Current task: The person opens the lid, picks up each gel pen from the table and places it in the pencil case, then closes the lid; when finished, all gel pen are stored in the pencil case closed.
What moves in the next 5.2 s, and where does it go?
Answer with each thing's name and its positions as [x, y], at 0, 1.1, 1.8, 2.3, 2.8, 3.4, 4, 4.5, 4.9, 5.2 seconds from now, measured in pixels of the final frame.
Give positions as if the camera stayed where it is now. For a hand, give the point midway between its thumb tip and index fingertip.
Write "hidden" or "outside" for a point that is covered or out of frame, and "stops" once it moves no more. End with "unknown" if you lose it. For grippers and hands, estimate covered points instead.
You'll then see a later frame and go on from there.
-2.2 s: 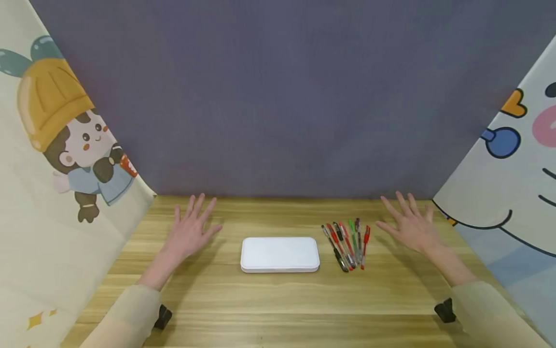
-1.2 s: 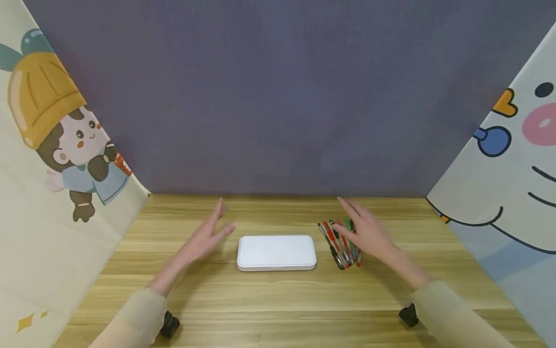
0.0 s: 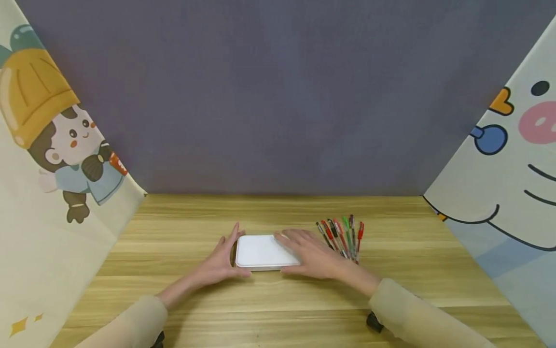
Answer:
right hand: [280, 254] [279, 258] [278, 257] [279, 256] [279, 252] [284, 229] [297, 208] [299, 207] [318, 201] [338, 205]

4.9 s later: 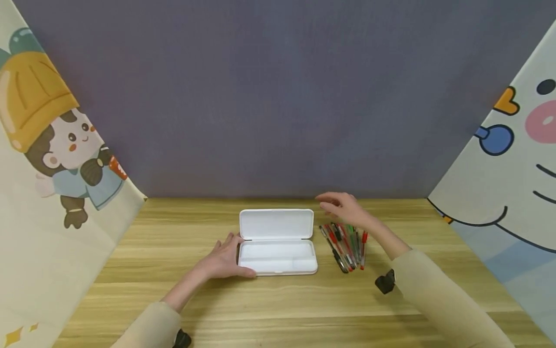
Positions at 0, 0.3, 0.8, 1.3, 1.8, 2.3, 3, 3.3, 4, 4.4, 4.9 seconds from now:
red gel pen: [363, 247] [363, 247] [363, 247] [363, 245] [366, 247] [371, 246] [354, 220] [332, 213] [292, 226] [287, 237] [284, 245]
right hand: [322, 203] [343, 208] [362, 221] [367, 232] [367, 237] [374, 235] [356, 212] [334, 206] [290, 223] [281, 238] [279, 248]

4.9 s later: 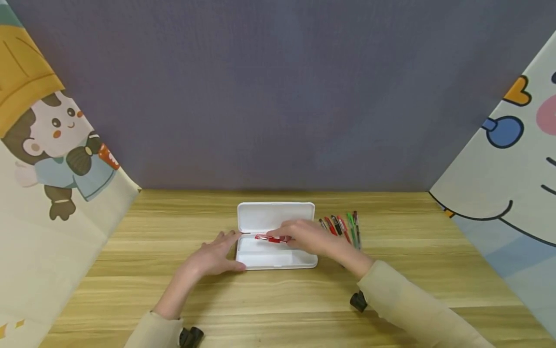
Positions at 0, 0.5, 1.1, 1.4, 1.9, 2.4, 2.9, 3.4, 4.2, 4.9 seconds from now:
purple gel pen: [358, 233] [358, 233] [358, 233] [358, 233] [358, 233] [358, 233] [363, 234] [370, 234] [345, 205] [292, 219]
right hand: [278, 243] [278, 242] [313, 221] [336, 214] [358, 214] [360, 223] [368, 228] [374, 226] [348, 199] [289, 215]

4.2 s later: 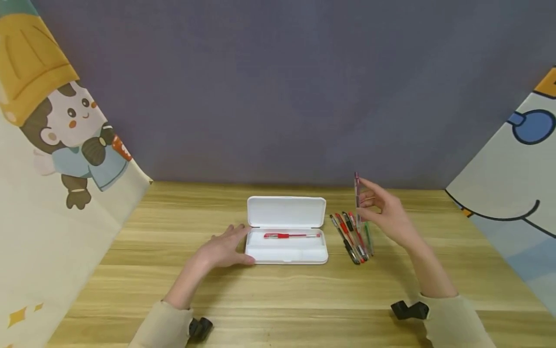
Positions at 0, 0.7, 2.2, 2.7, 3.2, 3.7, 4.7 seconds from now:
purple gel pen: [358, 201] [302, 214] [297, 237] stops
right hand: [361, 196] [299, 210] [299, 226] [333, 212] [362, 207] [368, 208] [373, 221]

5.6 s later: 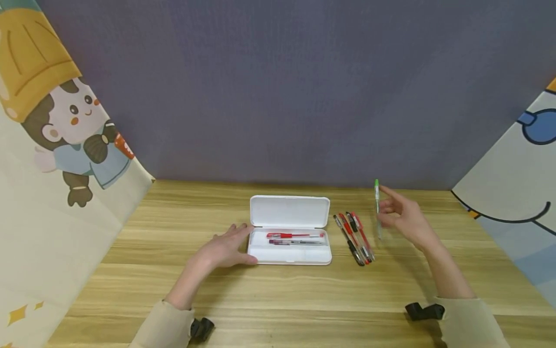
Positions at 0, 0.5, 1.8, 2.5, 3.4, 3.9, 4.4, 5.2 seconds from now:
green gel pen: [378, 210] [347, 201] [298, 228] [296, 238] stops
right hand: [383, 201] [349, 193] [294, 226] [298, 230] [363, 216] [363, 224] [364, 227] [372, 226]

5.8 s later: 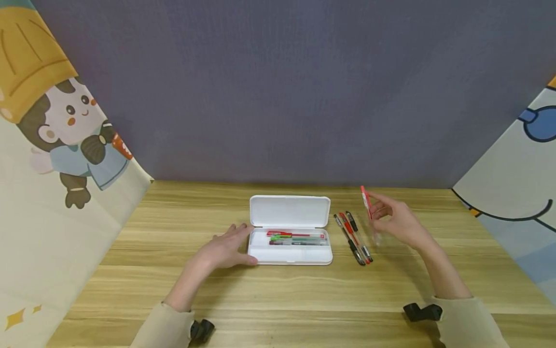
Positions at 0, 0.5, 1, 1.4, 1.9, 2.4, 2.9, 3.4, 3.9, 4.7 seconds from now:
pink gel pen: [370, 214] [346, 200] [314, 201] [307, 214] [302, 224] [300, 230] stops
right hand: [371, 209] [347, 194] [315, 196] [302, 210] [299, 223] [300, 232] [305, 230] [322, 219] [355, 207] [358, 216]

